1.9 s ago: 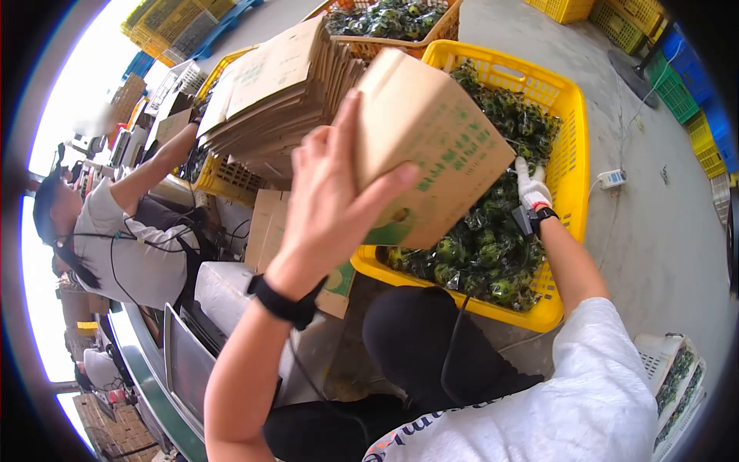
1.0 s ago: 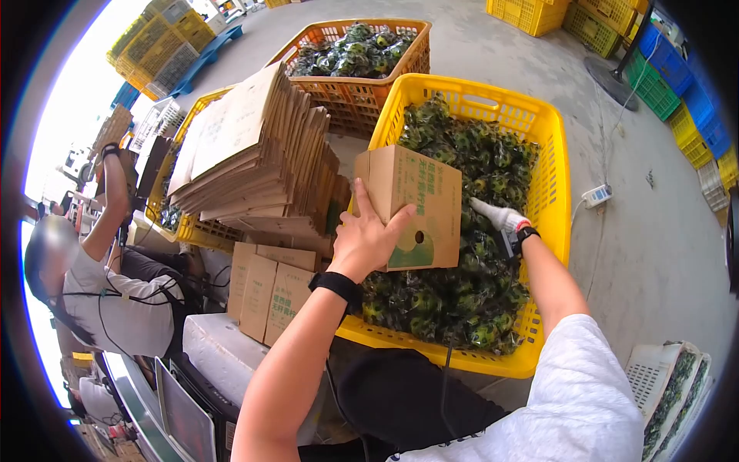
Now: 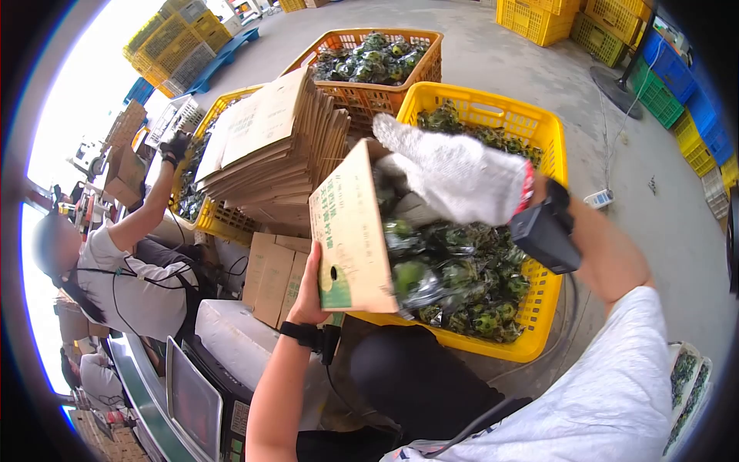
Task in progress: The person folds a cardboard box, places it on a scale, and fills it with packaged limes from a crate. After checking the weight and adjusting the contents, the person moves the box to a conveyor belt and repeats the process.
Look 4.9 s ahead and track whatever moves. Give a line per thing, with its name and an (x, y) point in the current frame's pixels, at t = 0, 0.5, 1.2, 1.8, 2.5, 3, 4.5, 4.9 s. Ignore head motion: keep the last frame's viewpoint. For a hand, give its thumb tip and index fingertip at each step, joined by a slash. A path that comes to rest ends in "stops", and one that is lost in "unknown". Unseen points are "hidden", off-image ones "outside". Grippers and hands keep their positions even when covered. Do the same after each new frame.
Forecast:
cardboard box with green print: (364, 231) (293, 250) (249, 371) (260, 404) (256, 357) (230, 387) (168, 406) (178, 405)
bunch of plastic-wrapped limes: (410, 263) (296, 286) (236, 403) (256, 440) (246, 417) hidden (157, 441) hidden
handful of plastic-wrapped limes: hidden hidden (484, 212) (454, 236) hidden hidden (164, 418) (165, 413)
left hand: (314, 241)/(351, 239) (308, 288)/(332, 279) (262, 372)/(296, 350) (270, 419)/(299, 401) (226, 439)/(230, 418) (223, 456)/(226, 425) outside/(170, 459) (166, 428)/(163, 410)
right hand: (396, 140)/(380, 162) (484, 170)/(481, 168) (479, 195)/(476, 215) (461, 218)/(442, 235) (212, 449)/(174, 408) (204, 457)/(185, 443) (160, 430)/(152, 416) (163, 426)/(152, 410)

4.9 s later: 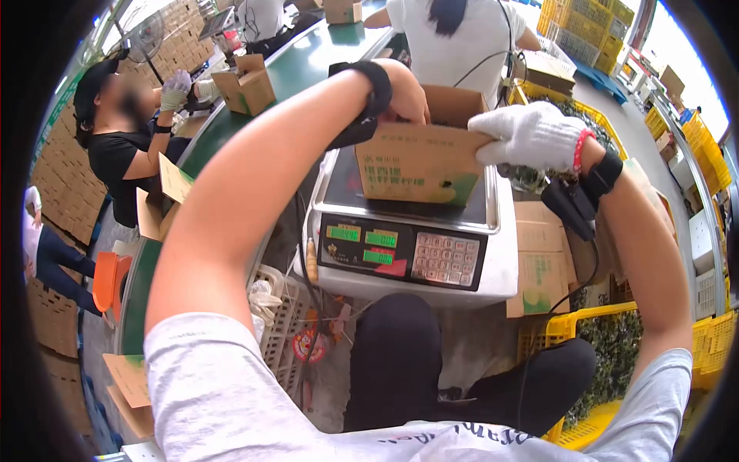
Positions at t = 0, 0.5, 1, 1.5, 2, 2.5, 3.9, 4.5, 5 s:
handful of plastic-wrapped limes: (525, 177) (548, 196) (648, 314) hidden hidden hidden hidden hidden hidden
left hand: (421, 139)/(422, 129) (399, 140)/(415, 122) (467, 92)/(456, 59) (583, 379)/(582, 361) (552, 330)/(550, 327) (552, 324)/(546, 323) (569, 306)/(566, 307) (484, 212)/(479, 187) (401, 134)/(384, 102)
right hand: (486, 158)/(482, 132) (517, 157)/(501, 113) (670, 299)/(654, 286) (615, 335)/(607, 330) (593, 367)/(595, 362) (581, 347)/(589, 355) (549, 120)/(540, 105) (542, 153)/(541, 123) (454, 160)/(452, 141)

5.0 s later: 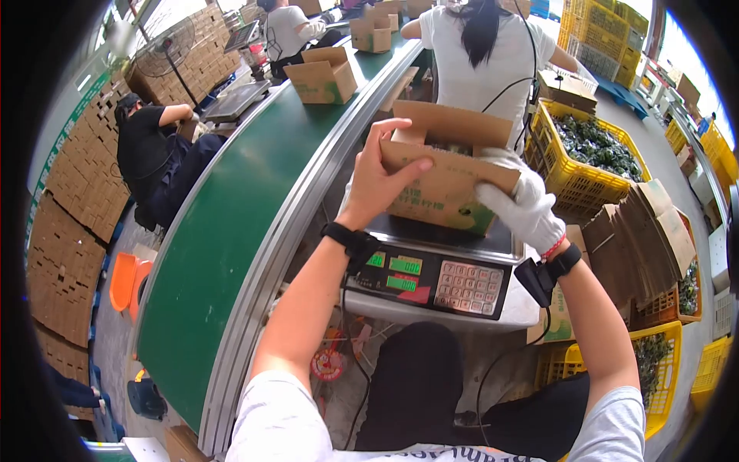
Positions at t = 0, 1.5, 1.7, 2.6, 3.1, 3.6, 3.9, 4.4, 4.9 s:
cardboard box with green print: (446, 171) (300, 145) (216, 172) (217, 197) stops
cardboard box with green print: (559, 310) (559, 310) (559, 310) (567, 282) (633, 296) (640, 340) (642, 345) (655, 354) (653, 356)
left hand: (428, 162)/(411, 128) (253, 166)/(287, 159) (209, 180)/(216, 198) (231, 176)/(233, 171) (622, 251)/(583, 237) (650, 303)/(622, 283) (650, 325)/(625, 291) (652, 359)/(650, 302) (645, 370)/(642, 345)
right hand: (481, 190)/(479, 169) (519, 196)/(511, 182) (607, 259)/(599, 243) (565, 332)/(563, 293) (647, 360)/(651, 338) (669, 379)/(664, 363) (679, 369)/(672, 359) (680, 366)/(673, 361) (687, 354)/(680, 345)

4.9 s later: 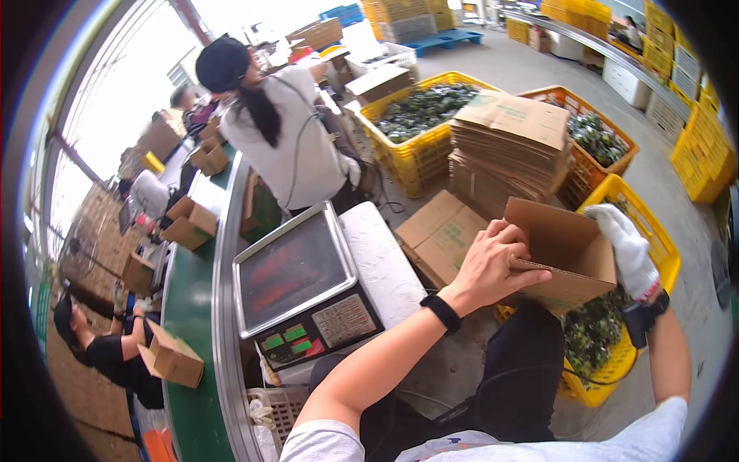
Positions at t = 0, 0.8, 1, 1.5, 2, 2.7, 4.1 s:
cardboard box with green print: (557, 256) (549, 268) (564, 269) (611, 267) (595, 270) (592, 233) (587, 278)
left hand: (544, 282)/(526, 261) (533, 272)/(543, 235) (547, 287)/(578, 237) (608, 274)/(604, 230) (596, 267)/(574, 240) (554, 222)/(567, 239) (596, 269)/(581, 237)
right hand: (602, 219)/(589, 217) (592, 266)/(584, 260) (625, 254)/(613, 248) (615, 301)/(615, 314) (612, 309)/(612, 290) (659, 268)/(642, 263) (585, 317)/(575, 311)

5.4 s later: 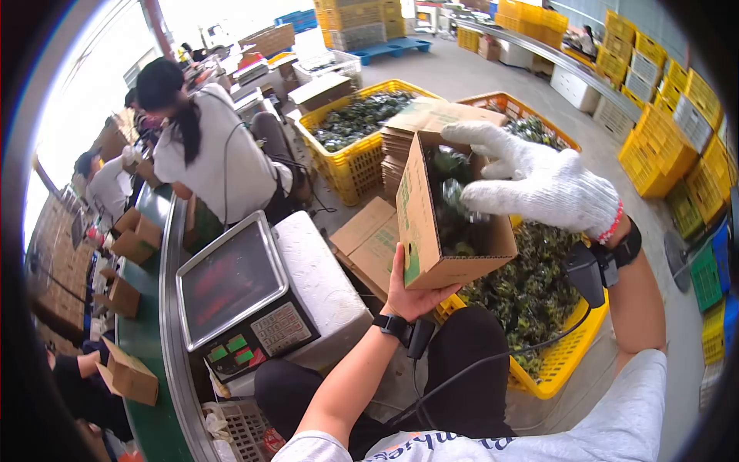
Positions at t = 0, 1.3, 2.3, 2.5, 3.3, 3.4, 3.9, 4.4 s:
cardboard box with green print: (453, 214) (192, 268) (199, 275) stops
plastic-wrapped lime: hidden hidden hidden hidden hidden hidden (387, 247) (162, 252)
left hand: (394, 246)/(442, 245) (156, 311)/(149, 295) (169, 294)/(147, 280) (171, 302)/(148, 288) (347, 326)/(348, 312) (341, 325)/(342, 312) (334, 327)/(334, 314) (307, 329)/(307, 316)
right hand: (473, 198)/(458, 140) (167, 286)/(175, 262) (296, 241)/(279, 235) (492, 268)/(486, 262) (510, 309)/(509, 300) (512, 311)/(511, 303) (390, 252)/(382, 230) (147, 246)/(145, 234)

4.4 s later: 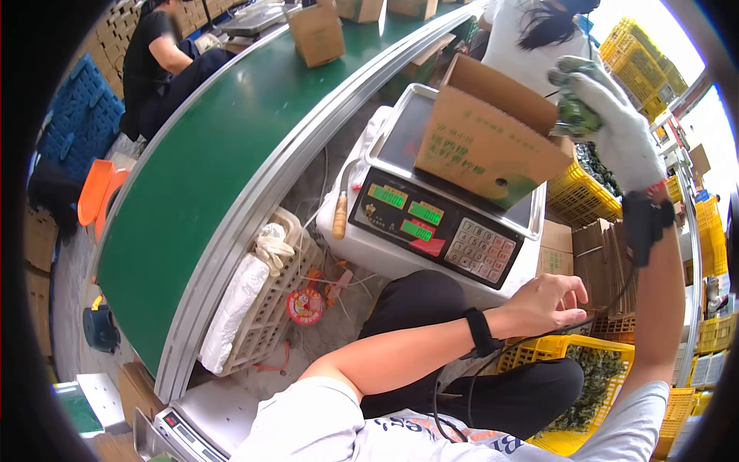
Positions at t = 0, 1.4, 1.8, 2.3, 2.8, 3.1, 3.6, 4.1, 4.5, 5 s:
cardboard box with green print: (491, 133) (491, 133) (494, 131) (494, 134) (494, 135) (494, 137) (452, 115) (236, 96) (244, 98) (344, 68)
flat cardboard box with green print: (557, 248) (557, 248) (557, 248) (557, 248) (557, 248) (557, 248) (557, 248) (557, 248) (557, 248) (561, 268)
bunch of plastic-wrapped limes: hidden hidden hidden (500, 114) (497, 115) (494, 117) (386, 89) (289, 82) (234, 85) (394, 30)
left hand: (583, 315)/(578, 300) (598, 320)/(598, 300) (477, 134)/(447, 68) (470, 123)/(465, 101) (438, 68)/(443, 77) (449, 99)/(441, 111) (382, 86)/(407, 103) (224, 82)/(245, 95) (236, 90)/(223, 121) (581, 252)/(575, 235)
right hand: (583, 92)/(569, 71) (625, 335)/(627, 320) (543, 168)/(568, 130) (521, 167)/(526, 153) (595, 152)/(564, 136) (543, 158)/(531, 154) (567, 162)/(551, 157) (625, 316)/(617, 310) (553, 322)/(567, 286) (553, 295)/(550, 281)

